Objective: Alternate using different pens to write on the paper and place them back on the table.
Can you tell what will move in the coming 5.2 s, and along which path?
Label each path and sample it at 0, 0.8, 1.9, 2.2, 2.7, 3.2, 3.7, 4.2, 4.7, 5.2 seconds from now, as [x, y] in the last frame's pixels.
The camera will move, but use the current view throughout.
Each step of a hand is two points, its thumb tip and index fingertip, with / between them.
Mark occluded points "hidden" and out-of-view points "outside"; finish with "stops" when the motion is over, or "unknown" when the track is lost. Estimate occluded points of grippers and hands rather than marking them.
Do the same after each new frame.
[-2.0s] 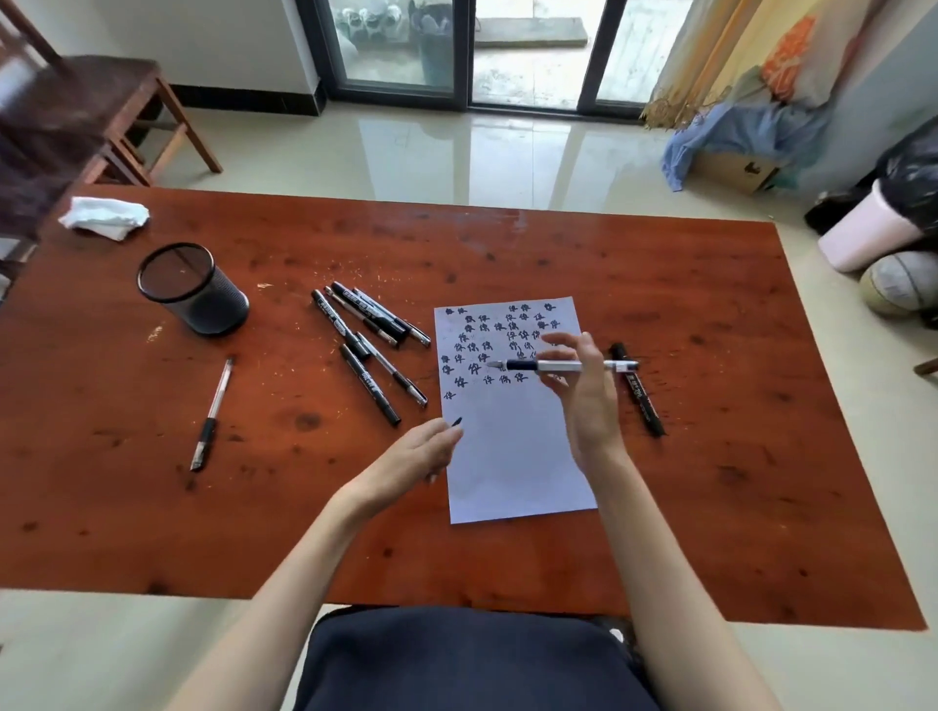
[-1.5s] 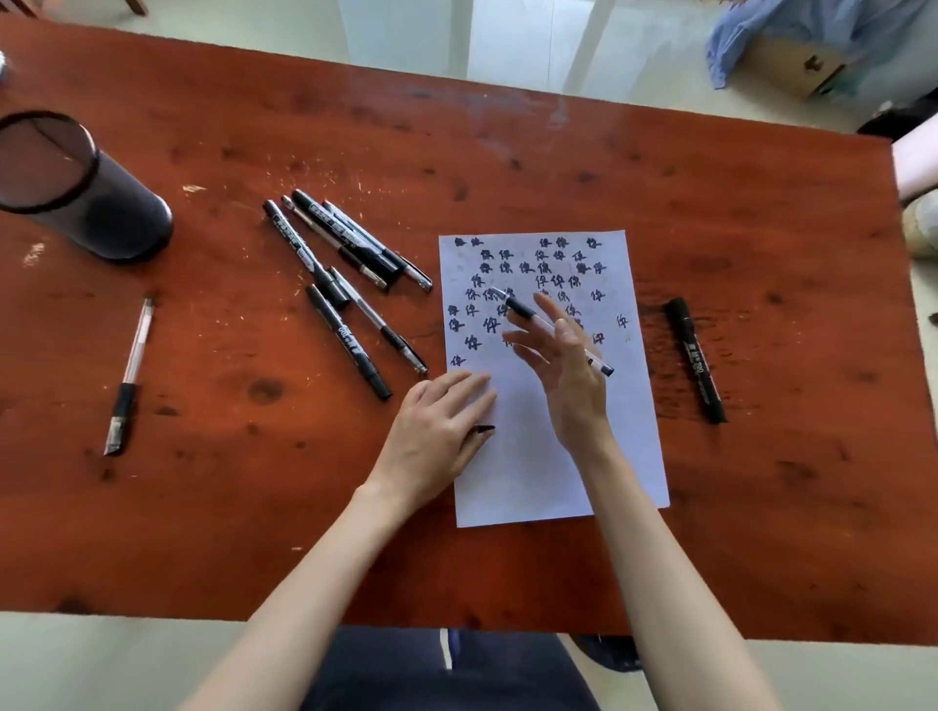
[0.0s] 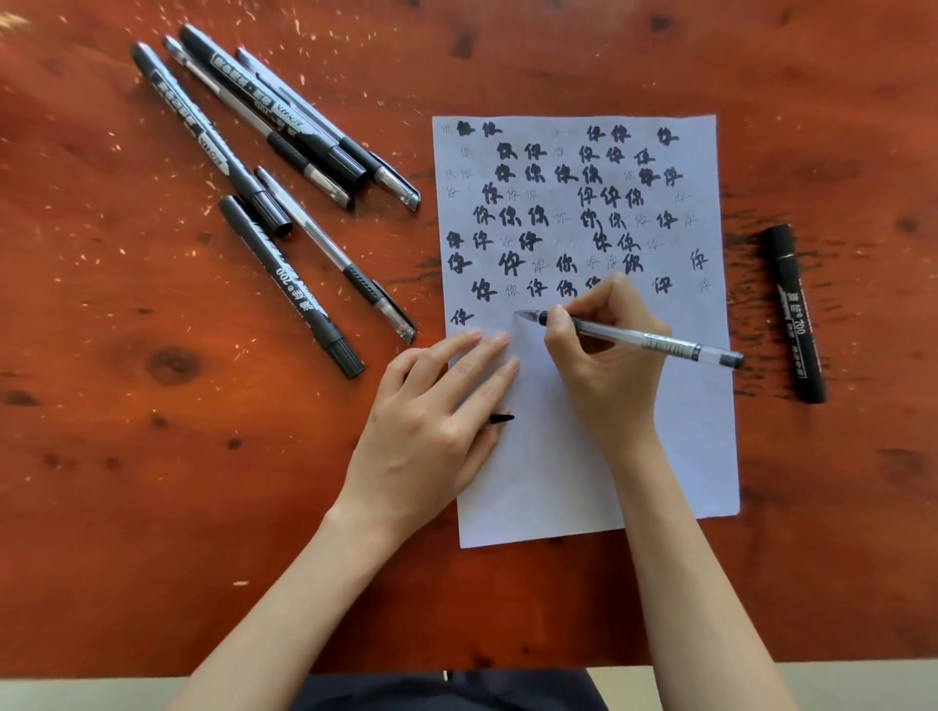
clear gel pen with black grip: [630, 337] [653, 330] outside outside outside [919, 601] [568, 412] outside outside outside
black marker: [292, 286] [292, 286] [292, 286] [292, 286] [292, 286] [292, 286] [292, 286] [292, 286] [247, 248] [495, 341]
gel pen cap with black clip: [500, 418] [498, 416] [629, 420] [608, 542] hidden hidden hidden hidden hidden hidden
left hand: [486, 402]/[502, 352] [487, 406]/[502, 358] [673, 466]/[610, 432] [685, 552]/[716, 539] [682, 502]/[717, 541] [675, 563]/[781, 658] [467, 487]/[493, 442] outside outside [335, 395]/[342, 318]
right hand: [556, 301]/[563, 322] [581, 300]/[595, 314] outside outside unknown

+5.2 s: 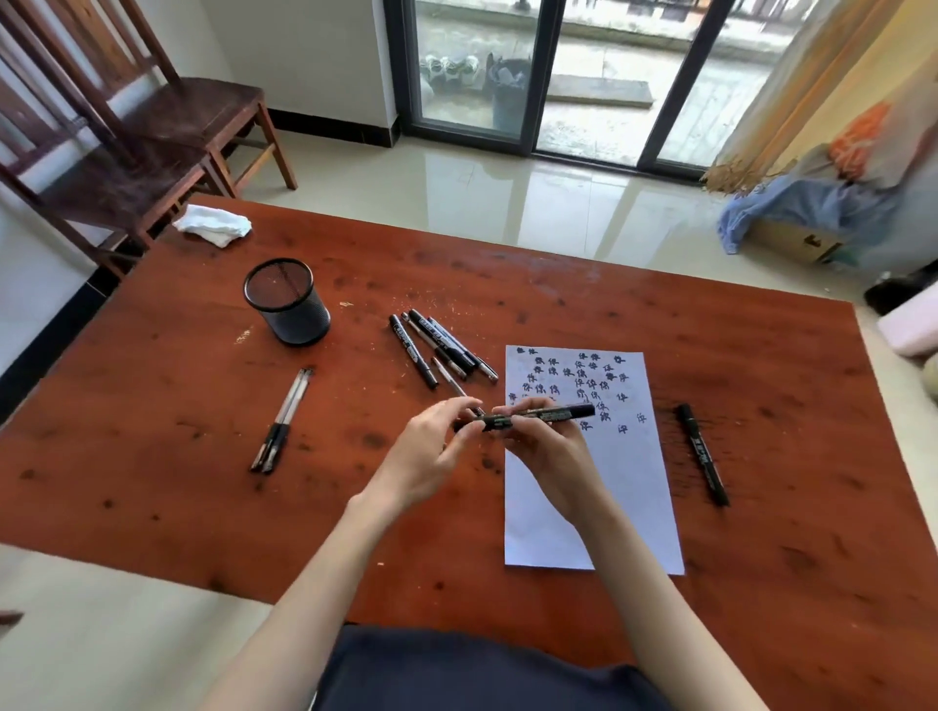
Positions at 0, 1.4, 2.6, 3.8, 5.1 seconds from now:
black marker: [531, 416] [832, 452] [611, 451] [606, 447] [620, 444]
left hand: [482, 420]/[481, 405] [552, 465]/[524, 516] [526, 483]/[530, 459] stops
right hand: [508, 421]/[514, 418] [860, 388]/[853, 458] [568, 437]/[581, 436] [567, 429]/[574, 434] [581, 428]/[589, 435]

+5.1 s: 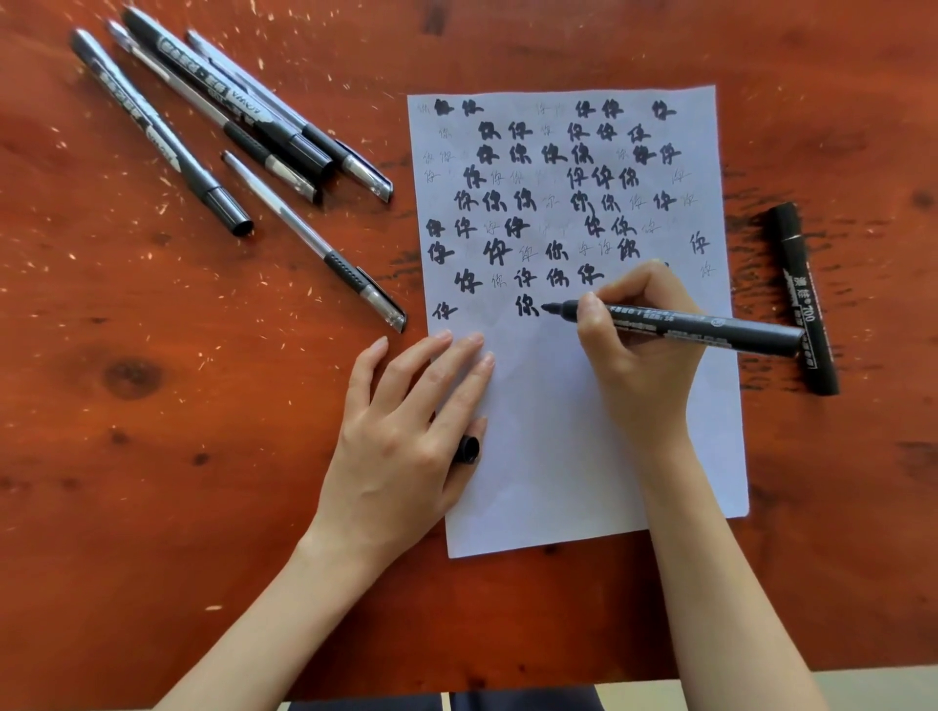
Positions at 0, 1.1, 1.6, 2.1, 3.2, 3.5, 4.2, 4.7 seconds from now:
black marker: [674, 325] outside hidden outside [558, 487] [697, 378] [826, 298] [844, 301]
black marker cap: [466, 449] outside outside hidden hidden hidden hidden hidden
left hand: [473, 405]/[476, 350] outside/[510, 708] outside unknown

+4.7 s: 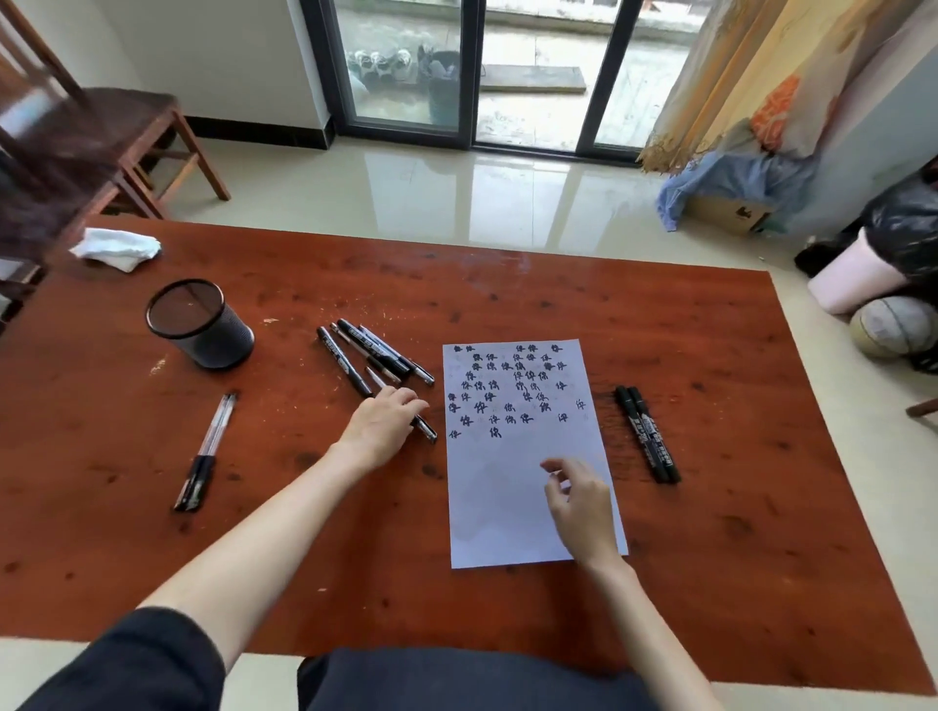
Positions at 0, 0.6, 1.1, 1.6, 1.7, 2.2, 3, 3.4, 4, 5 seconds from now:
clear gel pen with black grip: [402, 405] [467, 406] [545, 466] [598, 508] [607, 506] [591, 425] [550, 403] [547, 413] [540, 418] [540, 420]
gel pen cap with black clip: hidden hidden hidden hidden hidden [482, 459] [498, 492] stops
left hand: [409, 422]/[424, 397] [458, 394]/[451, 397] [497, 467]/[485, 476] [526, 493]/[500, 534] [524, 489]/[496, 526] [512, 456]/[477, 472] [495, 477]/[499, 451] stops
right hand: [553, 477]/[541, 470] [492, 491]/[481, 485] [558, 437]/[549, 451] [603, 413]/[613, 477] [604, 412]/[620, 474] [619, 369]/[561, 397] [541, 418]/[542, 405] [527, 417]/[537, 427] [519, 422]/[528, 436] [522, 422]/[531, 437]

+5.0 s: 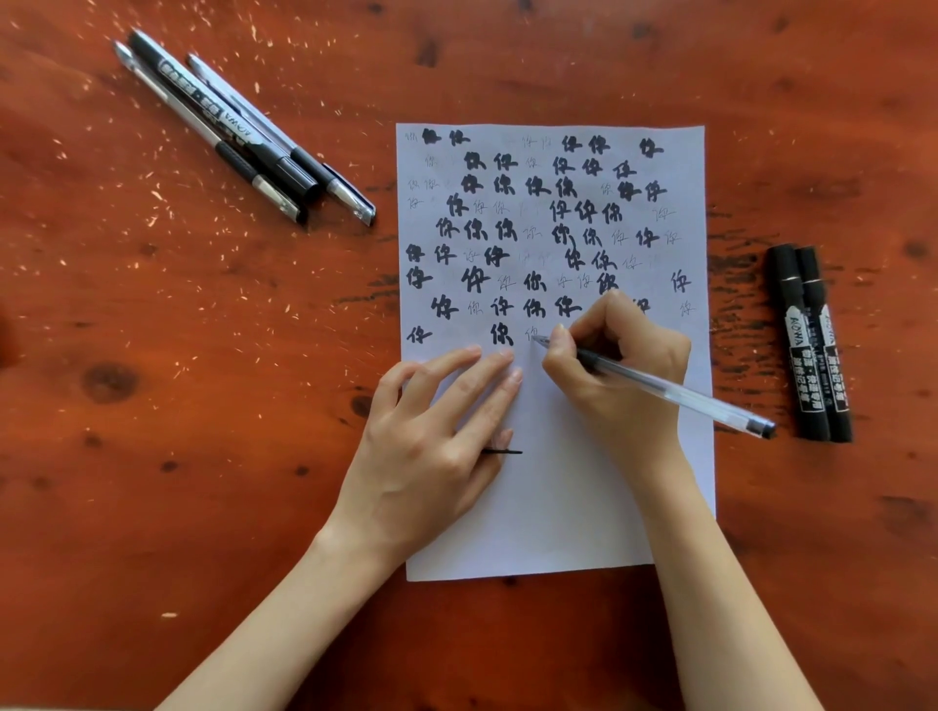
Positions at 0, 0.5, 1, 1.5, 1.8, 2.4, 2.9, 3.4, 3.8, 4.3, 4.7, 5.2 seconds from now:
clear gel pen with black grip: [654, 384] [687, 383] [700, 338] outside outside hidden hidden [673, 694] [620, 579] outside [860, 353] [862, 364]
gel pen cap with black clip: [500, 452] [499, 452] [515, 432] [602, 693] outside hidden hidden hidden hidden hidden hidden hidden
left hand: [499, 414]/[507, 364] [497, 414]/[504, 365] [516, 427]/[520, 370] outside/[538, 658] outside unknown
right hand: [562, 320]/[576, 349] [585, 320]/[597, 348] [607, 279]/[630, 296] unknown

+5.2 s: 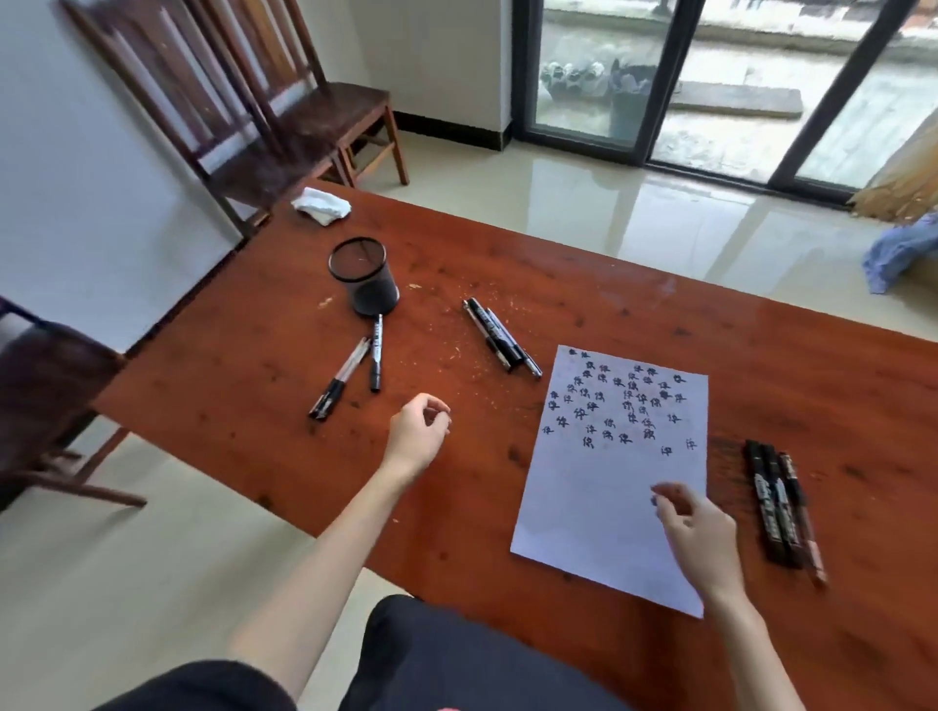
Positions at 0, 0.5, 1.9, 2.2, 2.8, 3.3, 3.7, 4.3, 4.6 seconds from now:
black marker with white label: [377, 353] [370, 346] [679, 491] [683, 504] [914, 500] [712, 467] [667, 461] [686, 476] [670, 474]
black marker cap: hidden hidden hidden hidden [524, 459] [580, 481] [568, 499] stops
left hand: [441, 412]/[450, 413] [372, 372]/[349, 374] [615, 490]/[582, 475] [606, 497]/[563, 488] [532, 463]/[512, 468] [598, 476]/[576, 481] [578, 491]/[588, 466] stops
right hand: [655, 499]/[645, 495] [472, 452]/[460, 450] [768, 437]/[709, 472] [743, 434]/[713, 525] outside [770, 432]/[683, 422] [663, 437]/[643, 426] [641, 446]/[650, 453] [627, 446]/[634, 455]

